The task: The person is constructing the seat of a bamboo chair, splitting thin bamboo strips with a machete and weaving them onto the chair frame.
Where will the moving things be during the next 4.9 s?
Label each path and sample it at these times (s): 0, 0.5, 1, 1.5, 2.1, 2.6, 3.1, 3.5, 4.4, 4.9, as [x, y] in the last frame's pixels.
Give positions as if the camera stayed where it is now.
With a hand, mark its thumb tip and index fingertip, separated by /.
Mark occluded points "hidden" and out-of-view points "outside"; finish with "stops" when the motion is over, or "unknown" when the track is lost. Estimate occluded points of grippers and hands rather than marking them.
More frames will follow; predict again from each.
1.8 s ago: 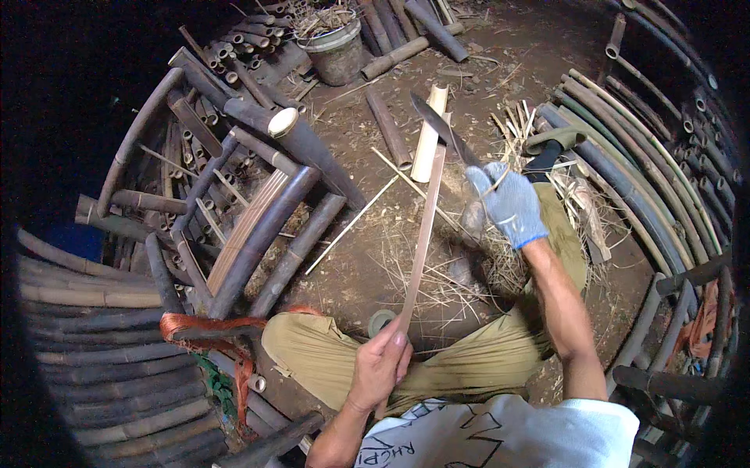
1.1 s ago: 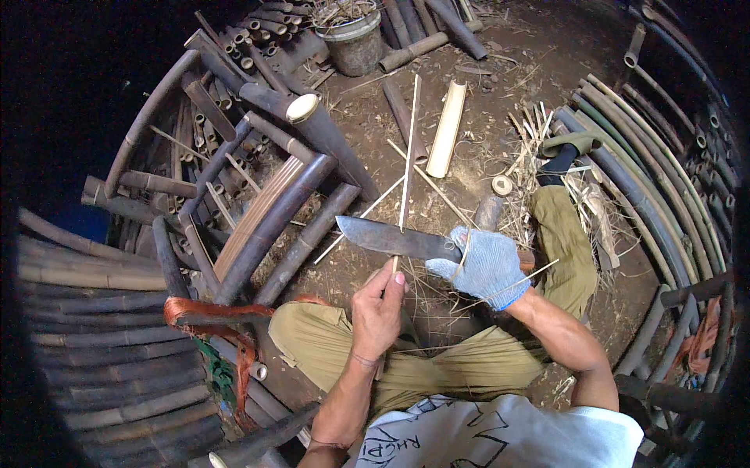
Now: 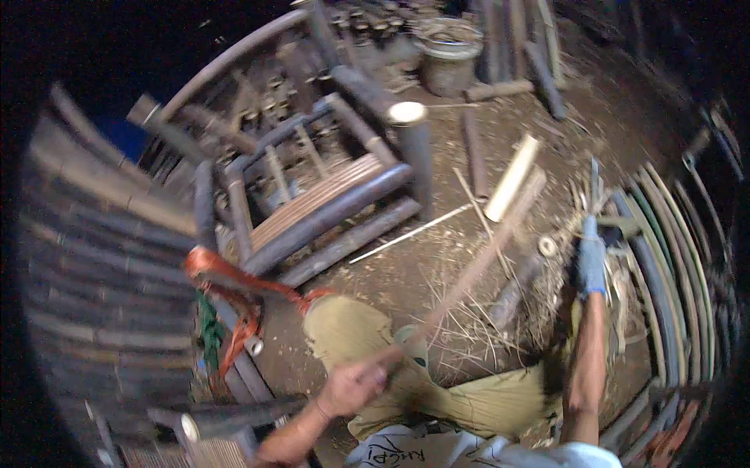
machete with dark blade: [594, 193] [529, 277] [526, 279] [525, 287] [519, 291] [537, 289] [518, 248] hidden hidden hidden
thin flat bamboo strip: [459, 288] [325, 173] [312, 172] [311, 187] [297, 173] [296, 177] [307, 188] [305, 188] [307, 197] [306, 187]
left hand: [377, 366]/[386, 349] [295, 183]/[299, 199] [283, 186]/[285, 197] [345, 169]/[353, 151] [327, 144]/[326, 138] [330, 140]/[325, 151] [354, 161]/[349, 167] [268, 201]/[263, 211] [290, 209]/[286, 220] [298, 203]/[281, 193]
right hand: [581, 218]/[575, 222] [536, 299]/[531, 309] [537, 306]/[530, 315] [533, 310]/[523, 325] [526, 320]/[515, 325] [535, 319]/[548, 316] [506, 277]/[527, 271] [351, 182]/[348, 157] [372, 162]/[377, 145] [414, 227]/[426, 204]

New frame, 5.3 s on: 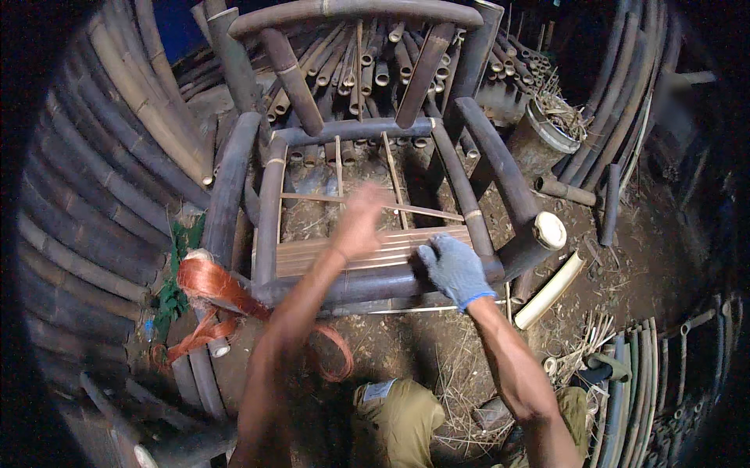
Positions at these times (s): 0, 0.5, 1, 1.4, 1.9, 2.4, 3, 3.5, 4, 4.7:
left hand: [386, 228]/[387, 197] [376, 229]/[383, 229] [387, 232]/[388, 232] [393, 223]/[394, 227] [399, 216]/[400, 222] [388, 229]/[383, 233] [392, 231]/[388, 236] [392, 229]/[388, 235] [362, 257]/[330, 237] [345, 226]/[342, 218]
right hand: [421, 248]/[434, 249] [435, 206]/[435, 211] [405, 232]/[409, 235] [410, 250]/[413, 241] [470, 264]/[476, 256] [554, 312]/[572, 276] [443, 183]/[437, 197] [417, 278]/[423, 285] [573, 323]/[584, 323] [425, 141]/[428, 142]

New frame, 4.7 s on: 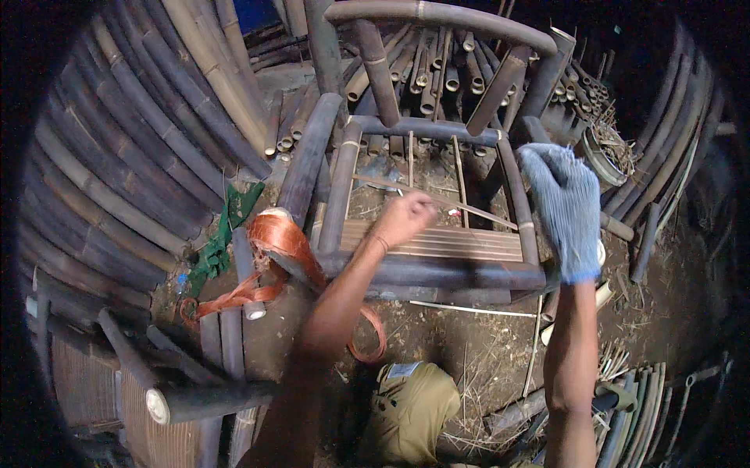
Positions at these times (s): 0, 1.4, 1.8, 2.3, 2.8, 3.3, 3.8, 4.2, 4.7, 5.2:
thin flat bamboo strip: [437, 198] [437, 198] [437, 198] [437, 198] [442, 198] [440, 229] [450, 244] stops
thin copper binding wire: [480, 181] [515, 271] [473, 261] [424, 248] hidden hidden hidden hidden [429, 217] hidden
left hand: [429, 215]/[426, 207] [478, 289]/[476, 281] [460, 267]/[460, 254] [420, 225]/[413, 235] [412, 196]/[399, 180] [405, 222]/[391, 225] [430, 213]/[437, 204] [407, 216]/[406, 214] [428, 202]/[427, 210] [417, 224]/[401, 236]
right hand: [527, 157]/[527, 158] [564, 233]/[551, 252] [462, 196]/[460, 199] [431, 264]/[444, 277] [488, 235]/[489, 235] [493, 223]/[498, 233] [598, 169]/[594, 170] [423, 217]/[426, 219] [437, 222]/[440, 219] [572, 311]/[596, 288]

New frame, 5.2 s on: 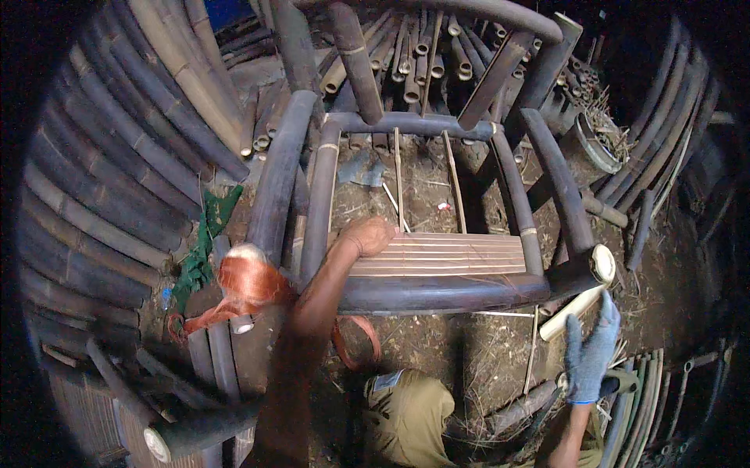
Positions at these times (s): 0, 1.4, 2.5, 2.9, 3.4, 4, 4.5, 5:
thin copper binding wire: hidden [433, 284] hidden hidden hidden hidden hidden [445, 307]
left hand: [398, 229]/[381, 241] [394, 255]/[395, 254] [434, 235]/[432, 234] [448, 241]/[445, 240] [453, 232]/[441, 239] [458, 252]/[451, 249] [459, 252]/[453, 254] [457, 250]/[450, 247]
right hand: [573, 317]/[597, 292] [463, 325]/[469, 342] [488, 227]/[489, 228] [462, 239]/[459, 233] [650, 343]/[650, 337] [487, 277]/[500, 267] [558, 271]/[553, 275] [523, 322]/[525, 338]

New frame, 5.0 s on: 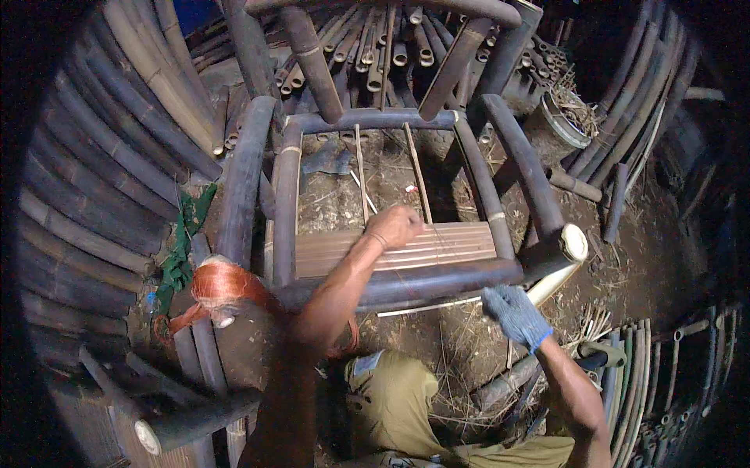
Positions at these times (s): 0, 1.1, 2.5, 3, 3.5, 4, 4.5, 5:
machete with dark blade: [527, 392] [532, 398] [632, 366] [585, 407] [622, 366] [591, 421] [653, 356] [595, 410]
thin flat bamboo strip: [510, 351] [510, 351] [565, 339] [570, 377] [537, 399] [580, 374] [552, 402] [571, 387]
left hand: [421, 225]/[415, 223] [452, 294]/[457, 286] [546, 374]/[546, 369] [528, 426]/[530, 415] [451, 462]/[461, 449] [549, 419]/[553, 400] outside/[477, 453] [534, 422]/[541, 423]
right hand: [491, 290]/[496, 307] [491, 416]/[491, 413] [588, 392]/[603, 383] [548, 416]/[551, 415] [612, 380]/[606, 384] [548, 426]/[551, 423] [624, 372]/[616, 375] [557, 417]/[561, 410]

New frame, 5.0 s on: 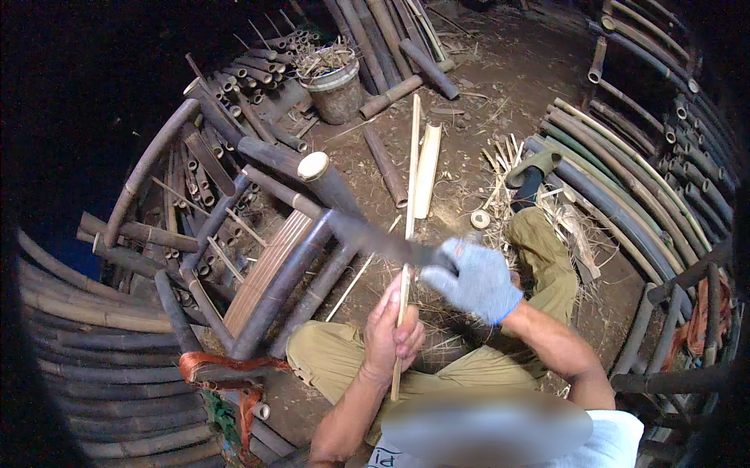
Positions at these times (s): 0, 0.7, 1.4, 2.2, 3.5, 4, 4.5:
machete with dark blade: [384, 243] [434, 167] [492, 125] [404, 172] [366, 276] [453, 210] [368, 296]
thin flat bamboo strip: [408, 240] [387, 270] [438, 273] [391, 299] [380, 274] [414, 298] [379, 261]
left hand: [392, 295]/[410, 290] [376, 336]/[388, 320] [406, 367]/[412, 348] [386, 333]/[395, 322] [374, 326]/[390, 321] [389, 377]/[395, 361] [380, 306]/[394, 319]
right hand: [426, 271]/[449, 258] [469, 207]/[483, 207] [496, 169]/[504, 168] [422, 220]/[439, 225] [413, 291]/[435, 278] [461, 201]/[472, 206] [409, 314]/[428, 301]

